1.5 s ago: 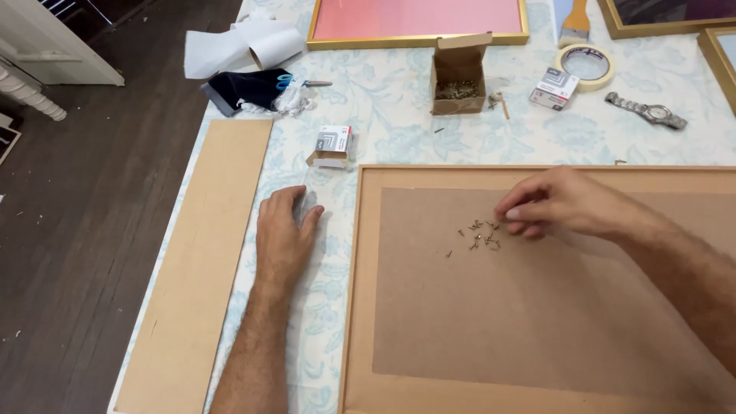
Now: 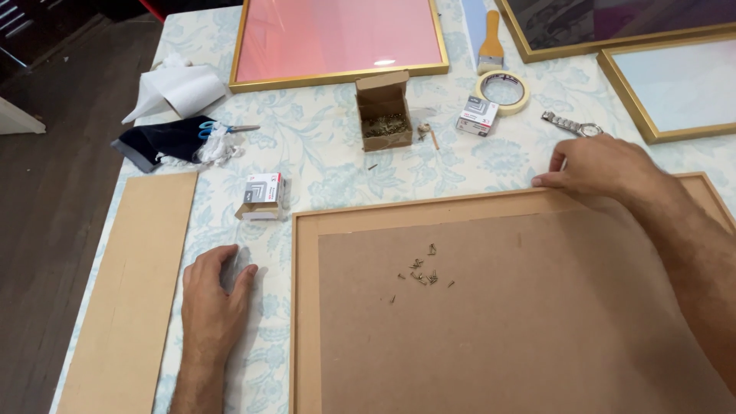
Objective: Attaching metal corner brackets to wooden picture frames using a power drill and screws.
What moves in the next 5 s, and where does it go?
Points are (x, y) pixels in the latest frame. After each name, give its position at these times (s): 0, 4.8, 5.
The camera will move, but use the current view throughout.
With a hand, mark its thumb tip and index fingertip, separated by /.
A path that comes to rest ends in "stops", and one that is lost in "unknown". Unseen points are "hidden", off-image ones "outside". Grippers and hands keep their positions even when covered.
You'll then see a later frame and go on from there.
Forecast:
left hand: (249, 268)/(236, 249) (249, 279)/(244, 266) (257, 242)/(249, 224)
right hand: (533, 181)/(558, 180) (625, 271)/(634, 225) (572, 269)/(574, 221)

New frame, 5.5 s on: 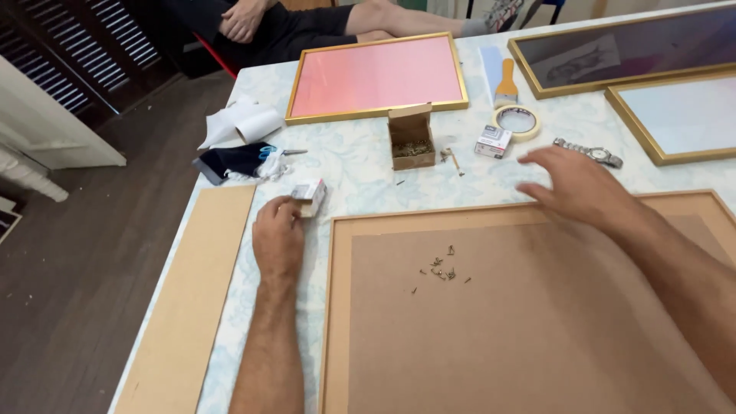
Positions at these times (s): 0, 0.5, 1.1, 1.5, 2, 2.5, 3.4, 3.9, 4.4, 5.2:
small white bracket box: (493, 141) (491, 143) (514, 272) (501, 322) (517, 326) (521, 315) (565, 316) (549, 331) (550, 336) (554, 340)
left hand: (291, 217)/(295, 212) (281, 217)/(285, 195) (513, 326)/(498, 254) (502, 348)/(505, 304) (527, 345)/(526, 295) (527, 338)/(533, 304) (581, 356)/(557, 293) (541, 354)/(549, 303) (539, 360)/(551, 311) (570, 383)/(564, 313)
right hand: (521, 187)/(521, 161) (495, 157)/(499, 123) (506, 297)/(516, 245) (509, 321)/(490, 278) (516, 333)/(499, 290) (512, 332)/(525, 290) (562, 327)/(559, 291) (577, 339)/(561, 296) (578, 345)/(572, 313) (592, 342)/(582, 319)

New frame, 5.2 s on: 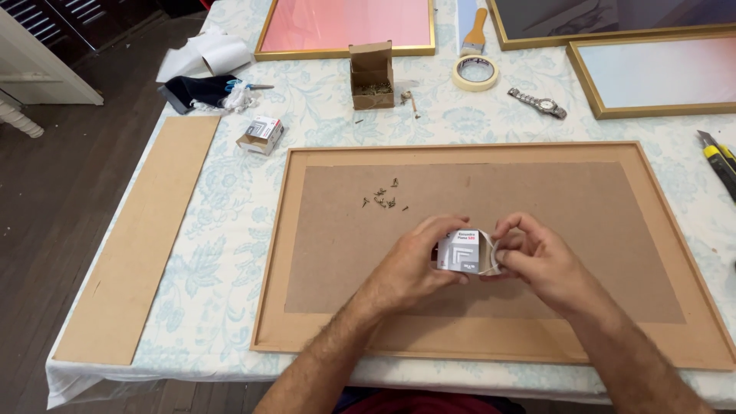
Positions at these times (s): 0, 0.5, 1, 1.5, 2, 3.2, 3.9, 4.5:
small white bracket box: (463, 251) (461, 238) (493, 250) (484, 239) (480, 234) (509, 207) stops
small bunch of metal corner brackets: hidden hidden hidden (503, 253) (515, 240) (581, 203) (311, 300) (306, 284)
left hand: (465, 279)/(468, 223) (467, 269)/(465, 219) (466, 261)/(486, 228) (465, 260)/(476, 218) (466, 242)/(472, 219) (386, 213)/(377, 183) (255, 263)/(247, 250) (255, 268)/(248, 255)
right hand: (498, 256)/(493, 237) (496, 265)/(489, 243) (494, 265)/(476, 242) (509, 250)/(492, 242) (522, 240)/(523, 247) (606, 208)/(604, 213) (364, 279)/(367, 285) (356, 261)/(378, 277)

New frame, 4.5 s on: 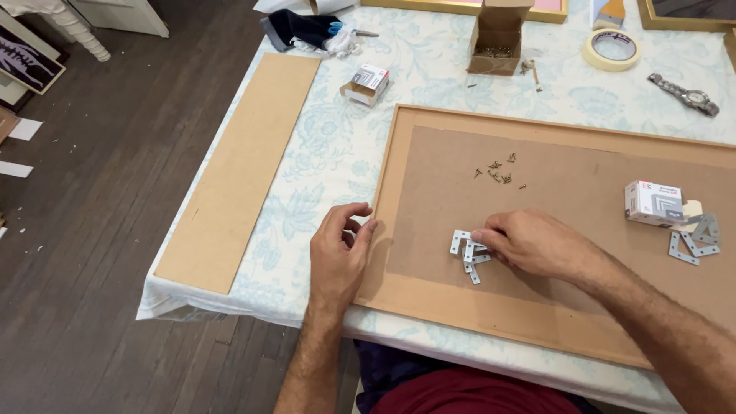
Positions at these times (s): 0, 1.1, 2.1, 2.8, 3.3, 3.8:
large wooden picture frame with brown backing: (587, 224) (604, 234) (592, 220) stops
metal corner bracket: (470, 270) (470, 270) (517, 261) (398, 293) (406, 296) (405, 297)
small bunch of metal corner brackets: (469, 247) (520, 234) stops
left hand: (374, 222)/(367, 207) (378, 314)/(364, 279) (392, 299)/(376, 266) (400, 309)/(398, 270) (401, 302)/(401, 276) (404, 305)/(404, 272)
right hand: (476, 233)/(493, 254) (558, 356)/(570, 342) (526, 272)/(531, 264) (413, 304)/(410, 297) (417, 310)/(422, 298) (416, 311)/(422, 299)

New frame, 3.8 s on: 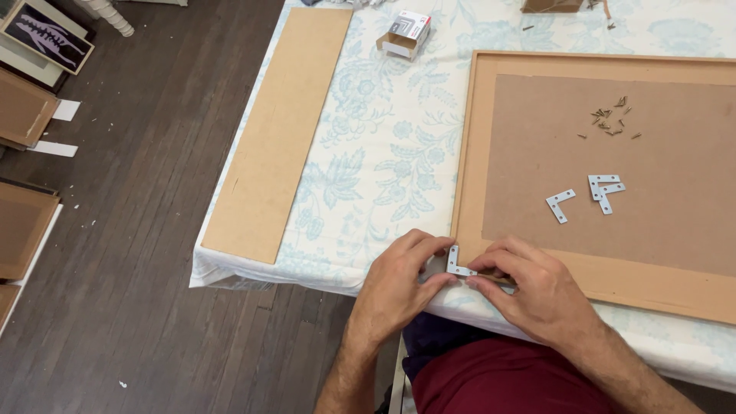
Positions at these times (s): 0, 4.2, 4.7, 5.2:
small brass screw: hidden (580, 239) (576, 257) (540, 281)
left hand: (455, 276)/(454, 241) (571, 240)/(559, 216) (562, 258)/(549, 236) (532, 282)/(536, 269)

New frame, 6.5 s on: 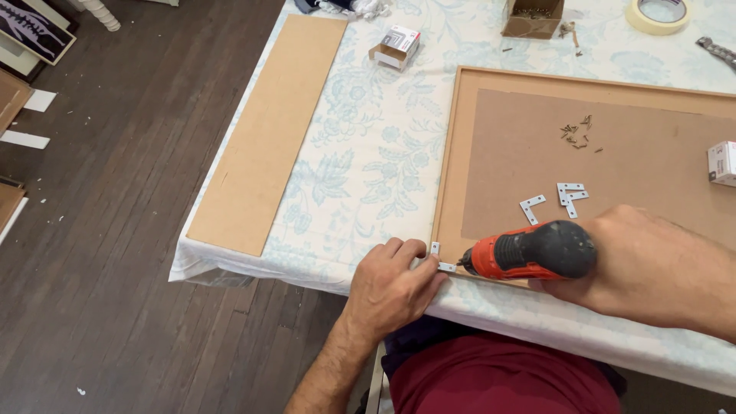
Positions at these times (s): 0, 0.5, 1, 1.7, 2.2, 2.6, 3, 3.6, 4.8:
orange and black cordless drill: (531, 252) (519, 251) (516, 250) (488, 235) stops
left hand: (444, 269)/(432, 261) (446, 266)/(426, 270) (448, 266)/(429, 266) (446, 266)/(427, 270) (455, 269)/(427, 271) stops
right hand: (539, 282)/(560, 272) (530, 284)/(551, 266) (521, 281)/(527, 252) (510, 264)/(539, 254) (512, 264)/(533, 253) (511, 267)/(536, 254) (512, 265)/(532, 254) (511, 265)/(539, 254) (507, 264)/(542, 255)

